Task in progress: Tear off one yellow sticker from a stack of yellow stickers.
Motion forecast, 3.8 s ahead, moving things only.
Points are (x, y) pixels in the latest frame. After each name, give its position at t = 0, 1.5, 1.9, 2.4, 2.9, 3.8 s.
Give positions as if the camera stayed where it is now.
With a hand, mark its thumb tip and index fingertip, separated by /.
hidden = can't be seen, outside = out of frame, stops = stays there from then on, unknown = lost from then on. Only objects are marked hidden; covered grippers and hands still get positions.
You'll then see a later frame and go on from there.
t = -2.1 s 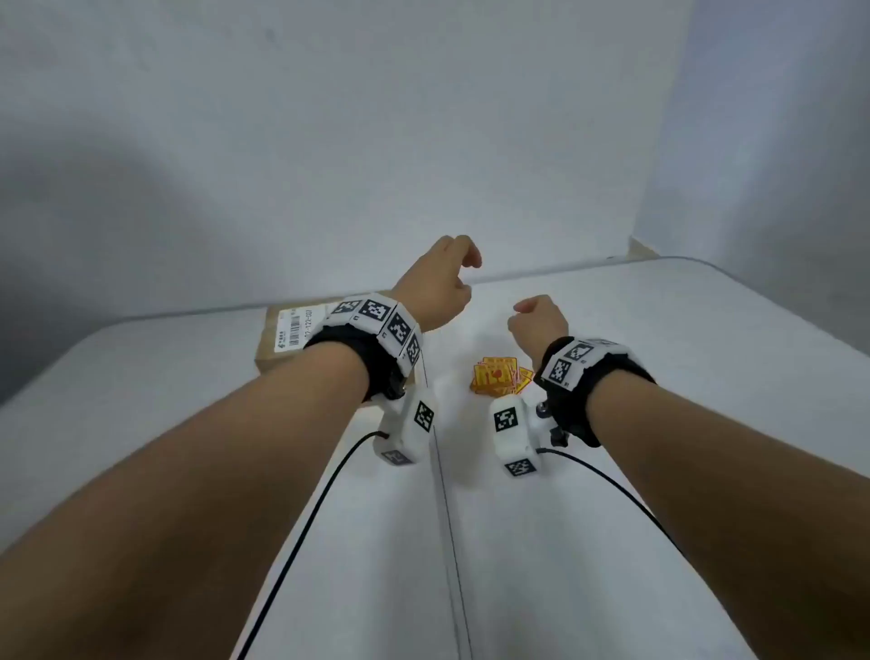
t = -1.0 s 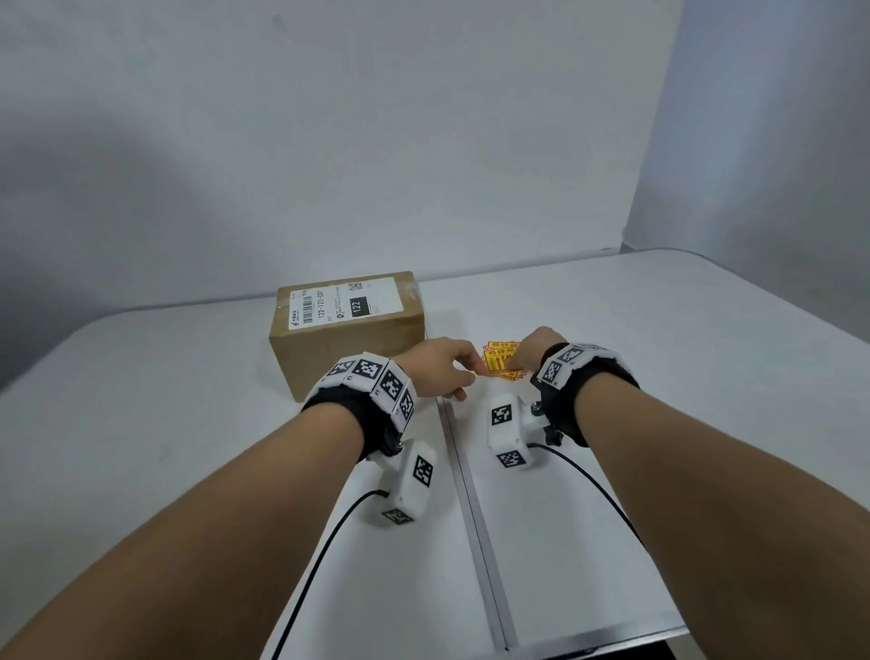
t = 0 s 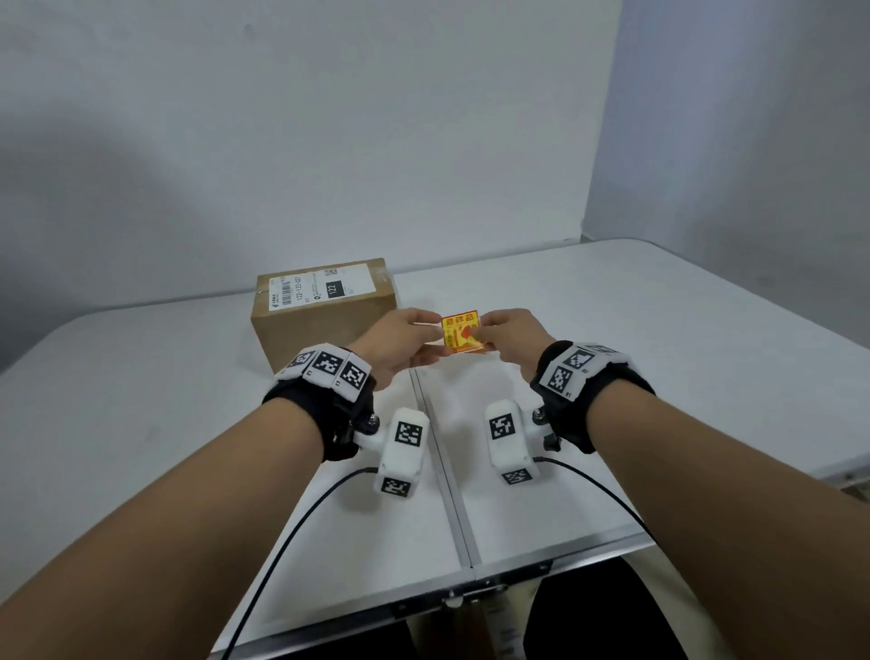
single yellow sticker: (462, 332) (413, 358) (413, 353) (415, 357) (413, 359) (399, 359)
left hand: (443, 330)/(442, 321) (392, 361)/(397, 366) (394, 364)/(397, 368) (394, 369)/(397, 373) (396, 371)/(396, 381) (391, 350)/(395, 359)
right hand: (469, 332)/(473, 334) (412, 348)/(406, 334) (413, 352)/(409, 323) (414, 356)/(406, 328) (410, 362)/(401, 333) (400, 351)/(395, 355)

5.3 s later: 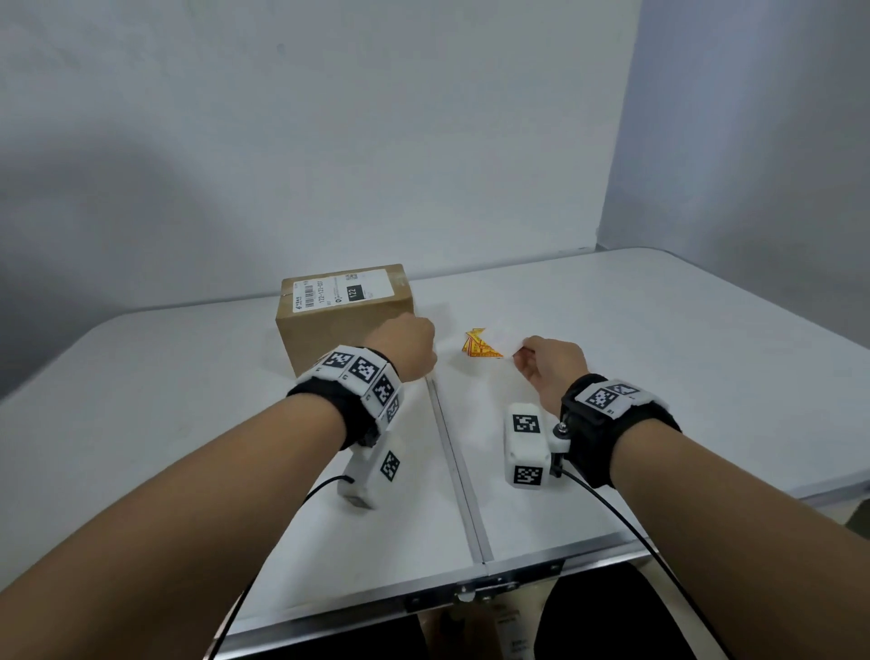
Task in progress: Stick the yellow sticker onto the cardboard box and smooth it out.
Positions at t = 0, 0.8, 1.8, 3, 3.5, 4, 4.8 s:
single yellow sticker: hidden (478, 331) (350, 339) (335, 335) stops
left hand: (423, 347)/(420, 353) (454, 319)/(459, 314) (346, 344)/(339, 343) (297, 323)/(322, 305) (322, 319)/(320, 321) (321, 317)/(321, 314) (319, 318)/(316, 309)
right hand: (524, 346)/(525, 344) (503, 341)/(507, 335) (369, 313)/(366, 310) (347, 321)/(350, 322) (347, 313)/(347, 314) (348, 316)/(350, 316) (352, 317)/(359, 317)

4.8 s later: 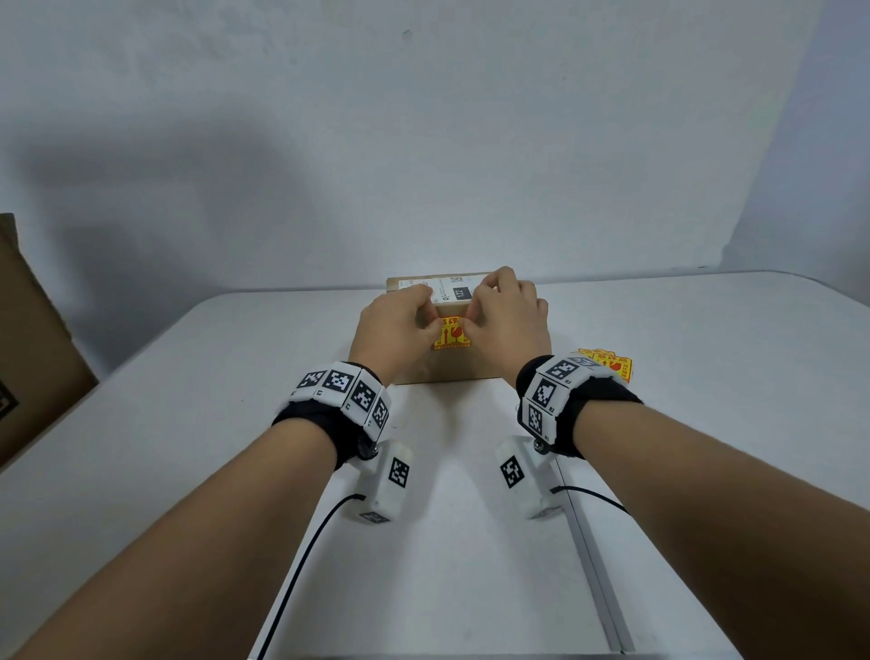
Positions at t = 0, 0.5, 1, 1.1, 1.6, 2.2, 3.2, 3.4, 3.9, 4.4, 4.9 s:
left hand: (437, 319)/(432, 308) (436, 320)/(432, 317) (442, 327)/(434, 323) (442, 332)/(434, 314) (469, 318)/(439, 299) (432, 323)/(436, 301) (464, 328)/(441, 290) (466, 339)/(448, 287) (442, 338)/(446, 299) (417, 326)/(448, 287) (415, 326)/(442, 286)
right hand: (468, 321)/(474, 322) (463, 316)/(470, 295) (477, 309)/(470, 296) (479, 309)/(469, 298) (478, 310)/(470, 299) (470, 314)/(471, 299) (491, 333)/(475, 298) (490, 330)/(475, 298) (486, 326)/(478, 296) (480, 338)/(474, 288) (508, 286)/(502, 268)

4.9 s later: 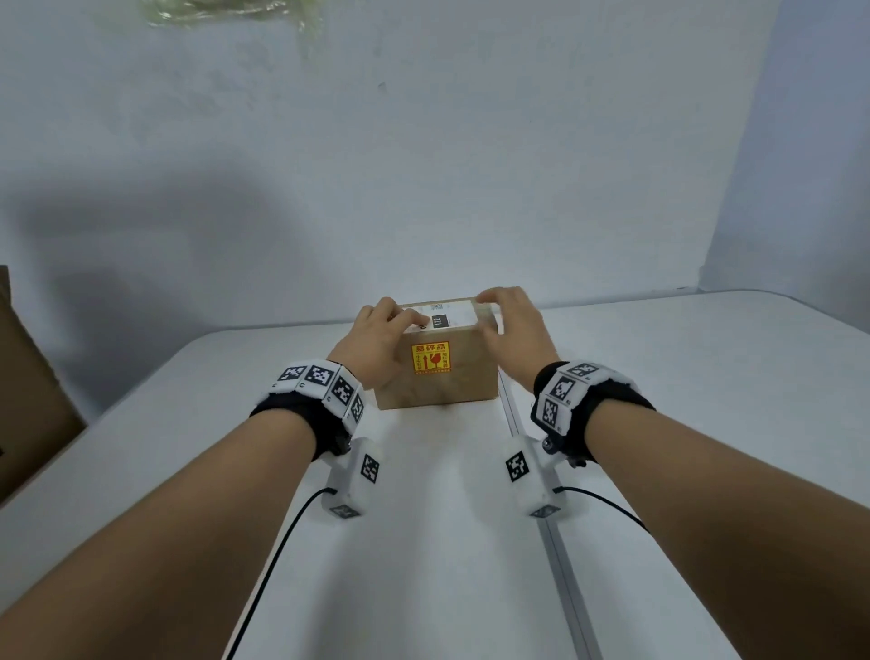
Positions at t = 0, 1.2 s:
single yellow sticker: (431, 357) (427, 321)
left hand: (396, 360)/(422, 319) (432, 368)/(419, 322)
right hand: (484, 318)/(478, 301) (480, 308)/(484, 320)

